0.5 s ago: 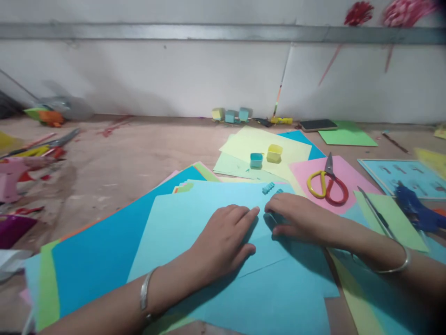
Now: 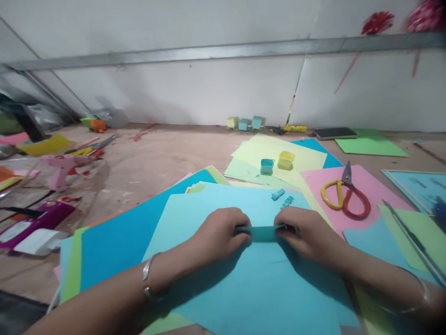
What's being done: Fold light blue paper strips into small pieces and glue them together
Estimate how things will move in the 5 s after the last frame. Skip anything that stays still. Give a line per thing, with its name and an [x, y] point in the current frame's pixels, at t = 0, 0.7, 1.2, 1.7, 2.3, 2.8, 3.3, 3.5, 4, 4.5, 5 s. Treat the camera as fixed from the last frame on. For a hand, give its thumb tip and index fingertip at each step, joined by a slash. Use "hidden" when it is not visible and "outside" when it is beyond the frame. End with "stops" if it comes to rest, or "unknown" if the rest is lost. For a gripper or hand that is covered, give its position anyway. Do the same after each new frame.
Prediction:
light blue paper strip: [263, 234] [258, 236] [259, 235] [256, 244] [256, 247] [254, 247] [260, 247] [263, 246] [262, 244] stops
left hand: [246, 232]/[247, 232] [238, 244]/[236, 250] [246, 239]/[232, 250] [241, 242]/[227, 256] [239, 243]/[227, 252] [230, 246]/[221, 249] [253, 265]/[243, 255] [257, 255]/[247, 251] [251, 253]/[249, 246] [244, 242]/[239, 251] [245, 239]/[237, 246]
right hand: [283, 226]/[281, 233] [279, 236]/[275, 244] [273, 228]/[273, 233] [273, 237]/[280, 248] [275, 239]/[282, 249] [281, 238]/[278, 237] [276, 255]/[275, 268] [273, 253]/[275, 265] [276, 242]/[271, 242] [274, 242]/[279, 253] [275, 239]/[280, 249]

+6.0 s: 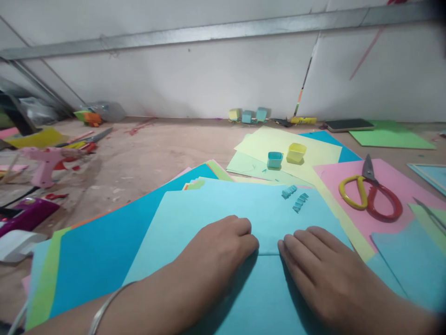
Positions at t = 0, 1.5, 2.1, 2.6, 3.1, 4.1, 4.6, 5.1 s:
light blue paper strip: [268, 247] [268, 233] [268, 235] [267, 237] [268, 237] [271, 237] [274, 235] [274, 230]
left hand: [244, 248]/[246, 260] [246, 234]/[248, 229] [246, 235]/[246, 232] [245, 237]/[243, 237] [246, 237]/[246, 239] [260, 232]/[254, 207] [269, 245]/[267, 240] [254, 232]/[266, 229]
right hand: [302, 261]/[290, 269] [290, 229]/[283, 230] [291, 232]/[290, 236] [293, 233]/[286, 231] [292, 234]/[290, 240] [303, 241]/[298, 253] [292, 235]/[289, 242] [293, 230]/[283, 222]

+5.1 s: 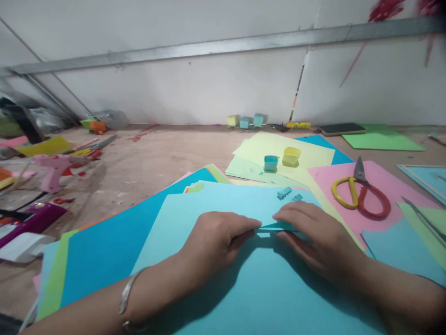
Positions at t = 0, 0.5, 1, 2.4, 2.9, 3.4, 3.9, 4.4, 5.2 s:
light blue paper strip: [268, 228] [267, 216] [262, 221] [274, 275] [274, 277] [269, 223] [266, 226] stops
left hand: [249, 230]/[261, 228] [245, 208]/[250, 202] [265, 228]/[279, 214] [296, 291]/[277, 303] [301, 292]/[284, 307] [252, 231]/[250, 244] [242, 224]/[247, 229] [238, 226]/[247, 226] [249, 228]/[255, 236]
right hand: [285, 228]/[276, 221] [296, 221]/[295, 229] [289, 273]/[269, 270] [281, 239]/[289, 254] [282, 236]/[288, 253] [294, 206]/[291, 212] [293, 214]/[295, 226] [294, 225]/[287, 231] [281, 234]/[276, 237]

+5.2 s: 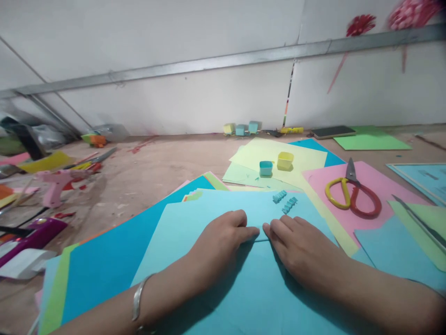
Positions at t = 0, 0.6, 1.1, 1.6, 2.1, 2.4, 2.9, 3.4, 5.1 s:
left hand: [246, 233]/[253, 241] [259, 238]/[253, 242] [257, 237]/[252, 240] [274, 306]/[261, 242] [246, 259]/[233, 266] [285, 301]/[268, 238] [231, 237]/[217, 243] [232, 233]/[239, 236] [243, 234]/[248, 231]
right hand: [277, 237]/[273, 240] [292, 264]/[273, 248] [300, 251]/[294, 257] [289, 250]/[282, 251] [291, 251]/[283, 253] [290, 251]/[283, 254] [290, 243]/[281, 245] [289, 224]/[284, 238] unknown

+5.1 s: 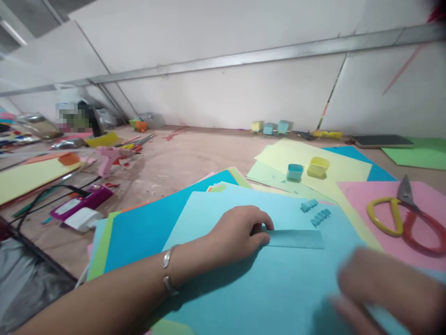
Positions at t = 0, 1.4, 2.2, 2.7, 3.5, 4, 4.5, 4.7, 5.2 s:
light blue paper strip: [289, 239] [288, 244] [287, 247] [287, 247] [286, 247] [285, 247] [286, 246] [287, 246] [290, 245]
left hand: [265, 238]/[271, 236] [262, 238]/[272, 248] [262, 238]/[269, 254] [264, 238]/[267, 254] [259, 237]/[261, 251] [256, 243]/[261, 260] [257, 247]/[256, 265] [261, 247]/[256, 262] [277, 248]/[277, 248]

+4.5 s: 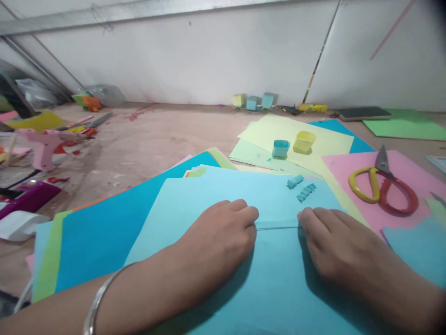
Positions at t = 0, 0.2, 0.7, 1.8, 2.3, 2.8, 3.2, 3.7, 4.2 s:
light blue paper strip: [272, 224] [273, 224] [277, 223] [277, 224] [282, 224] [281, 224] [283, 228] [281, 238] [277, 208]
left hand: [241, 230]/[241, 248] [246, 229]/[242, 244] [263, 227]/[264, 227] [257, 236]/[261, 231] [259, 232]/[264, 230] [261, 234]/[267, 228] [270, 238]/[270, 231] [281, 236]/[267, 234] [255, 206]/[258, 213]
right hand: [317, 232]/[309, 240] [321, 234]/[306, 227] [318, 236]/[307, 234] unknown

